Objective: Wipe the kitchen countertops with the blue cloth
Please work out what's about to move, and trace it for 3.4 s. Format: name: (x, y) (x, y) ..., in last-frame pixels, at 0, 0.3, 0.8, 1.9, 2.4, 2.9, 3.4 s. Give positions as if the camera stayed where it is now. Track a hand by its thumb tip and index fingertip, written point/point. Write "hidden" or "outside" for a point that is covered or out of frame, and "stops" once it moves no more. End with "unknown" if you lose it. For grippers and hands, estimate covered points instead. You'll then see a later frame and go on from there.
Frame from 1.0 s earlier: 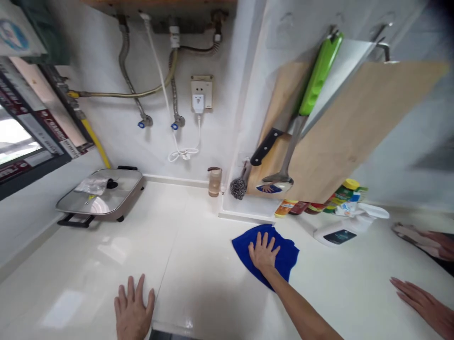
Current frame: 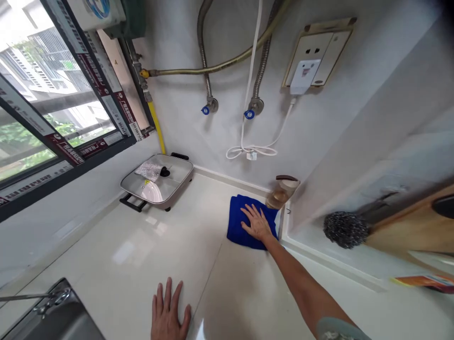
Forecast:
blue cloth: (251, 222) (249, 211) (244, 220) outside outside outside outside
left hand: (183, 306)/(180, 283) (181, 308)/(180, 284) (181, 305)/(179, 282) (186, 302)/(181, 278) (186, 297)/(180, 275) (186, 295)/(178, 273) (185, 303)/(181, 282)
right hand: (243, 222)/(241, 209) (241, 209)/(240, 199) (232, 218)/(234, 205) outside outside (410, 310)/(429, 309) (355, 335)/(366, 317)

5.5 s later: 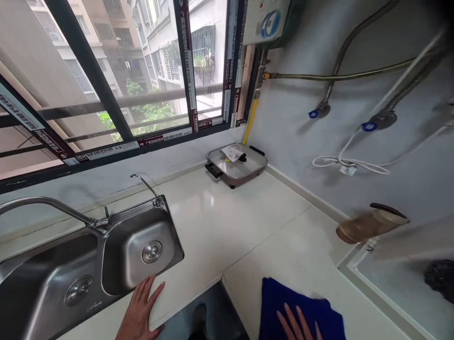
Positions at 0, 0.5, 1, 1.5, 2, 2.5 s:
blue cloth: hidden (233, 251) (230, 225) (217, 197) (216, 190) (215, 185)

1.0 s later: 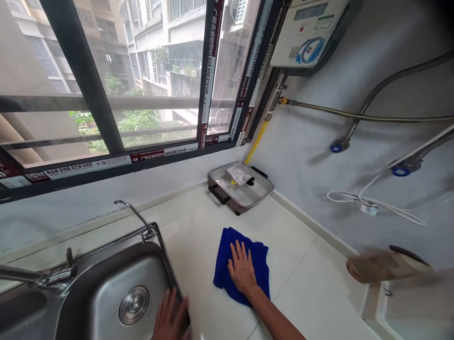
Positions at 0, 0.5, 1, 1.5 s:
blue cloth: (242, 265) (222, 226) (219, 216) (217, 208)
left hand: (184, 313)/(187, 291) (191, 263)/(188, 248) (191, 265)/(189, 248) (195, 265)/(189, 249)
right hand: (231, 262)/(231, 246) (214, 224)/(214, 212) unknown

